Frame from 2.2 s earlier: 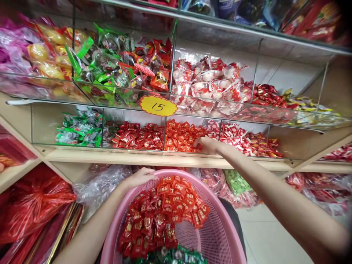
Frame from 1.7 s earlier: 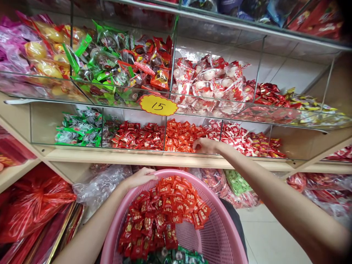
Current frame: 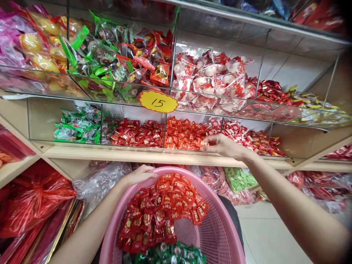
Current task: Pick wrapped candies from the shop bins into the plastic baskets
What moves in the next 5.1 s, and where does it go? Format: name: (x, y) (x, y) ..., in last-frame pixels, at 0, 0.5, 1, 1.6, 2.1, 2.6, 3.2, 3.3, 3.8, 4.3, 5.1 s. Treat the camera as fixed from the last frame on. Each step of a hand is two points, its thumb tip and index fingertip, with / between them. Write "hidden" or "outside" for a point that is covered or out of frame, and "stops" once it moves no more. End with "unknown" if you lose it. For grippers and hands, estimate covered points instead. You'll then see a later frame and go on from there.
orange-red wrapped candy: (204, 144) (199, 192) (196, 195) (193, 189) (200, 183) (195, 186) hidden hidden hidden hidden hidden
right hand: (201, 150)/(203, 150) (198, 197)/(195, 189) (195, 198)/(195, 197) (197, 192)/(194, 190) (202, 189)/(200, 175) (196, 189)/(197, 187) (203, 208)/(204, 211) (203, 215)/(203, 219) (206, 205)/(206, 211) (207, 197)/(205, 203) (204, 203)/(204, 208)

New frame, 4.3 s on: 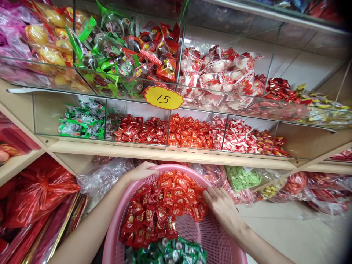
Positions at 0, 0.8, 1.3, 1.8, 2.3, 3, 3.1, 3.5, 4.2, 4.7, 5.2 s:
orange-red wrapped candy: hidden hidden hidden hidden hidden hidden hidden (175, 142) (176, 135) (177, 133) (179, 136)
right hand: (210, 194)/(207, 201) (206, 201)/(206, 205) (200, 145)/(196, 147) (185, 146)/(181, 140) (182, 141)/(184, 140) (175, 145)/(175, 142) (175, 144)/(176, 142) (176, 144)/(175, 143) (178, 135)/(178, 135) (178, 135)/(177, 135) (182, 144)/(182, 141)

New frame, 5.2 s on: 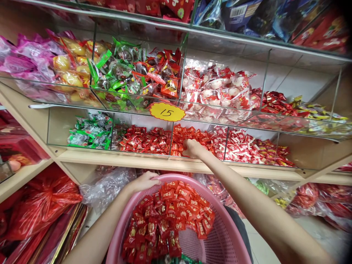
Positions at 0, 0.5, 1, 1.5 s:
orange-red wrapped candy: (182, 146) (184, 146) (188, 147) (171, 202)
right hand: (185, 153)/(185, 151) (184, 154)/(185, 150) (185, 151)/(187, 151) (175, 213)/(175, 208)

